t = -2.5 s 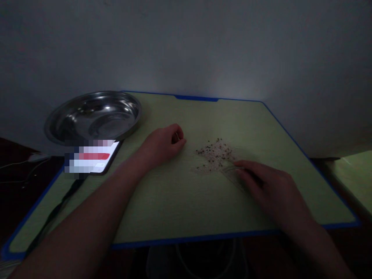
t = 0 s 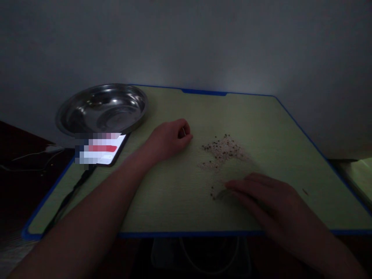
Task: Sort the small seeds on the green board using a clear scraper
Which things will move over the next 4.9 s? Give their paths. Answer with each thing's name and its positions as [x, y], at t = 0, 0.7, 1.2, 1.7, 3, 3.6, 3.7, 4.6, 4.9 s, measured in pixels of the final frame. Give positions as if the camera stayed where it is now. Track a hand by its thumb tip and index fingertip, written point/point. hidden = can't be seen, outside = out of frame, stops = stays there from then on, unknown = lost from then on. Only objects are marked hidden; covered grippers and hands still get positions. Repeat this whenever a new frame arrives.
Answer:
small metal fork: [227, 191] [224, 196] [221, 218] [221, 219] [226, 188] [216, 193] [209, 198] [228, 185] [219, 180]
dark round seed: [214, 198] [212, 215] hidden hidden hidden hidden hidden hidden hidden
right hand: [238, 193]/[224, 189] [234, 198]/[220, 194] [233, 216]/[218, 220] [232, 221]/[216, 221] [235, 192]/[221, 187] [225, 196]/[211, 192] [219, 199]/[204, 197] [236, 189]/[226, 183] [229, 183]/[218, 178]

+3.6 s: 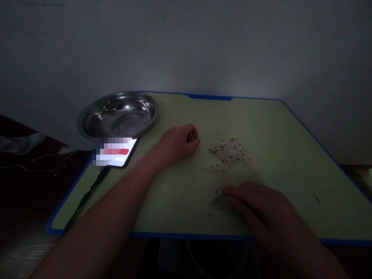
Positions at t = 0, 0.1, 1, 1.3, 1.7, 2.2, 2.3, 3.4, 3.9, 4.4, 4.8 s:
small metal fork: [224, 196] [217, 200] [235, 188] [227, 183] [227, 193] [222, 199] [225, 197] [210, 200] [256, 162] [217, 135] [226, 167]
pile of pale grains and dark seeds: [229, 154] [229, 154] [229, 154] [229, 154] [229, 154] [229, 154] [229, 154] [229, 154] [229, 154] [221, 155] [229, 164]
dark round seed: [216, 191] [216, 191] [216, 191] [216, 191] [211, 202] [212, 215] [213, 219] hidden hidden hidden hidden
right hand: [233, 199]/[219, 195] [227, 202]/[212, 199] [244, 193]/[234, 186] [237, 186]/[225, 181] [239, 195]/[222, 192] [232, 199]/[216, 198] [236, 201]/[219, 198] [223, 202]/[208, 200] [262, 162]/[254, 162] [222, 134]/[219, 137] [242, 168]/[223, 169]

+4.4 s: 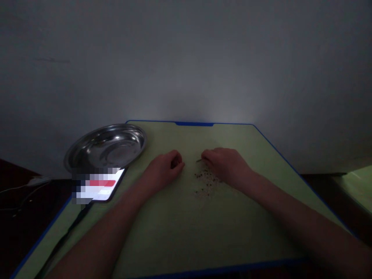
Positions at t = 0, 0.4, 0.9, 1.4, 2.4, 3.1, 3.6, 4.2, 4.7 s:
small metal fork: [203, 160] [212, 191] [208, 195] [215, 203] [237, 228] [229, 251] [232, 224] [230, 219] [221, 231]
pile of pale grains and dark seeds: [208, 179] [213, 189] [212, 191] [216, 194] [220, 197] stops
dark round seed: hidden hidden hidden hidden [220, 229] [220, 229] [220, 229] [210, 244] [210, 246]
right hand: [207, 158]/[205, 161] [225, 192]/[210, 194] [220, 195]/[205, 193] [235, 209]/[216, 204] [248, 233]/[235, 226] [244, 255]/[228, 249] [244, 230]/[231, 223] [240, 226]/[226, 220] [232, 234]/[219, 229]

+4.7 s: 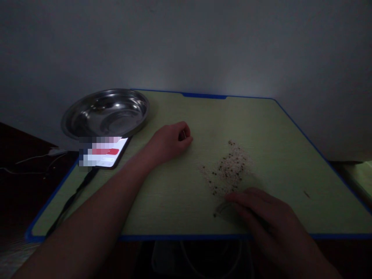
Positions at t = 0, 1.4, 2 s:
small metal fork: [226, 203] [238, 191] [234, 203]
dark round seed: hidden [226, 200] [220, 218]
right hand: [239, 207]/[224, 201] [249, 196]/[238, 191] [245, 207]/[230, 203]

